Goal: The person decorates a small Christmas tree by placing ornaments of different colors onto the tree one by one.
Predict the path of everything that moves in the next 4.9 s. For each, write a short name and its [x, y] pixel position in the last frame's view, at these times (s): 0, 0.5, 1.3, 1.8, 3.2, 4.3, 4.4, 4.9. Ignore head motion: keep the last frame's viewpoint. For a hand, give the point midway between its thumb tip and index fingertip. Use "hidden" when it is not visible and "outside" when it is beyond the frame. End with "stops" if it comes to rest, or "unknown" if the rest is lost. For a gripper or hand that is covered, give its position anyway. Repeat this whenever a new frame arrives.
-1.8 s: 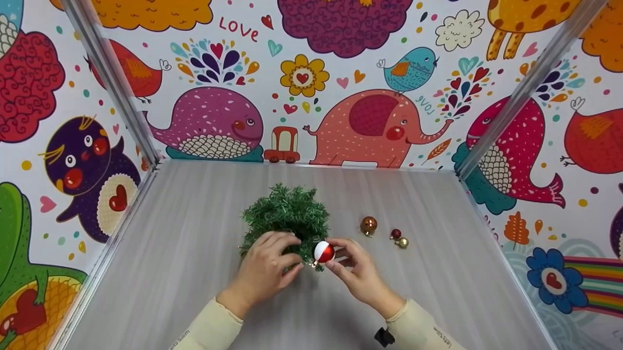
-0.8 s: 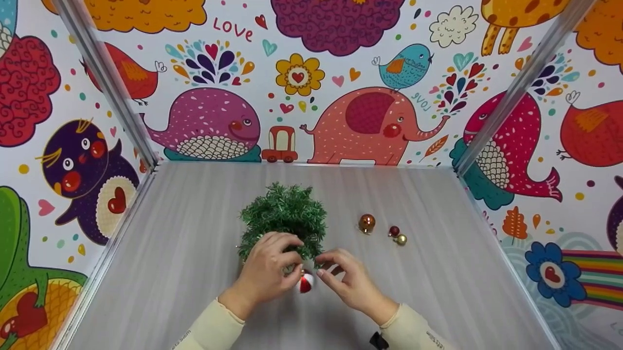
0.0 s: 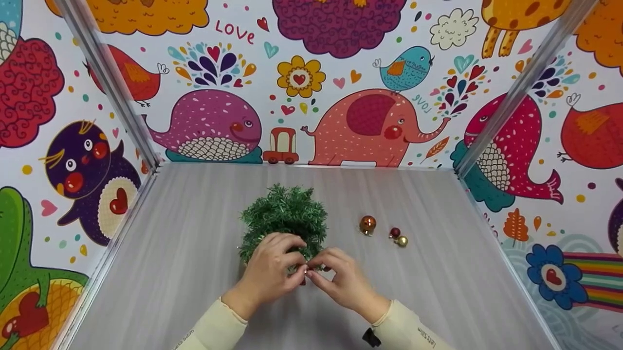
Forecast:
left hand: [304, 269] [303, 270] [301, 266] [298, 258] [293, 261] [291, 253] [287, 249] [276, 241]
right hand: [306, 275] [306, 276] [311, 268] [313, 260] [312, 262] [313, 263] [313, 262] [327, 267]

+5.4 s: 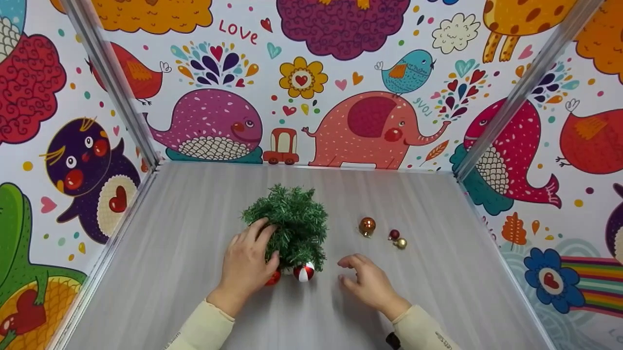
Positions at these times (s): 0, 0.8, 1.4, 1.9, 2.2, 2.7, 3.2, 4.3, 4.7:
red and white ball ornament: [304, 271] [304, 271] [304, 271] [304, 271] [304, 271] [304, 271] [304, 271] [289, 278] [289, 279]
right hand: [340, 275] [362, 269] [370, 268] [382, 266] [397, 256] [402, 246] stops

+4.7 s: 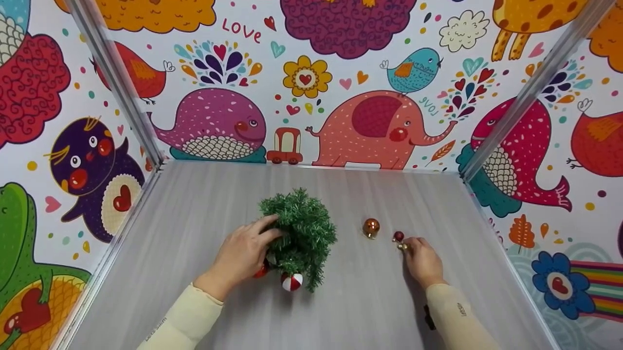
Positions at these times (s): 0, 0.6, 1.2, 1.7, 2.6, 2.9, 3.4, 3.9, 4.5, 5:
small gold ball ornament: [404, 246] [404, 246] [403, 246] [403, 246] [403, 247] [394, 248] [375, 248] [357, 251] [341, 256] [335, 257]
right hand: [405, 250] [405, 250] [404, 250] [405, 250] [403, 252] [392, 252] [375, 254] [357, 256] [341, 260] [335, 262]

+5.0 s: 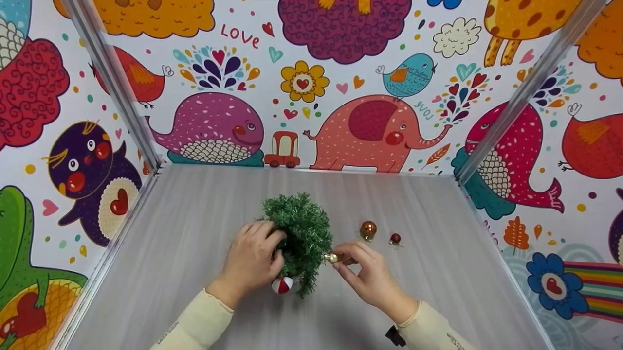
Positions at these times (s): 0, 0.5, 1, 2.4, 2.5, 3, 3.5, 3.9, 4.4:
small gold ball ornament: [333, 258] [327, 260] [322, 264] hidden hidden hidden [315, 276] [323, 266] [323, 268]
left hand: [281, 249] [307, 269] [312, 268] [307, 264] [307, 265] [310, 267] [309, 260] [309, 252] [308, 253]
right hand: [333, 263] [328, 266] [324, 270] [321, 273] [319, 273] [313, 272] [322, 266] [325, 255] [326, 259]

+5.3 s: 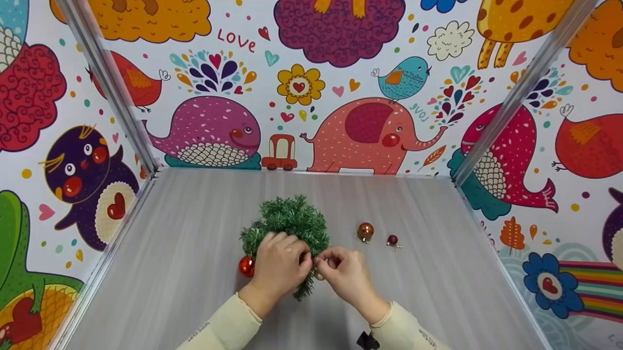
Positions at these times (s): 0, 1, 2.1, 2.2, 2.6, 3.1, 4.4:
left hand: [306, 257] [306, 257] [286, 259] stops
right hand: [317, 266] [319, 264] [344, 260] [345, 261] [350, 264] [365, 265] [399, 242]

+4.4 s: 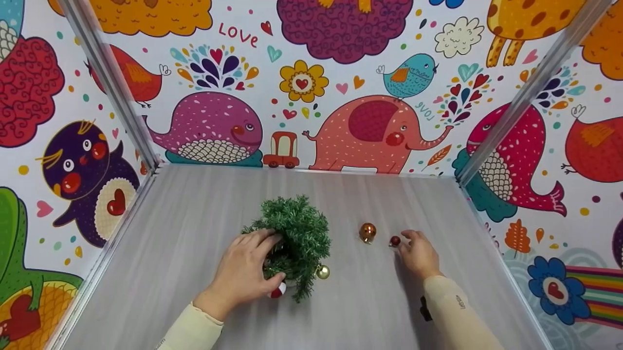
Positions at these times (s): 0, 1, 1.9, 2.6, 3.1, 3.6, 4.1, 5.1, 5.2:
red and white ball ornament: [277, 290] [277, 290] [273, 290] [267, 288] [262, 287] [257, 285] [254, 282] [252, 277] [252, 277]
small gold ball ornament: [323, 272] [323, 272] [322, 272] [317, 278] [313, 280] [304, 289] [301, 290] [287, 296] [288, 295]
left hand: [283, 259] [282, 260] [280, 260] [277, 260] [274, 260] [269, 259] [265, 257] [260, 253] [260, 253]

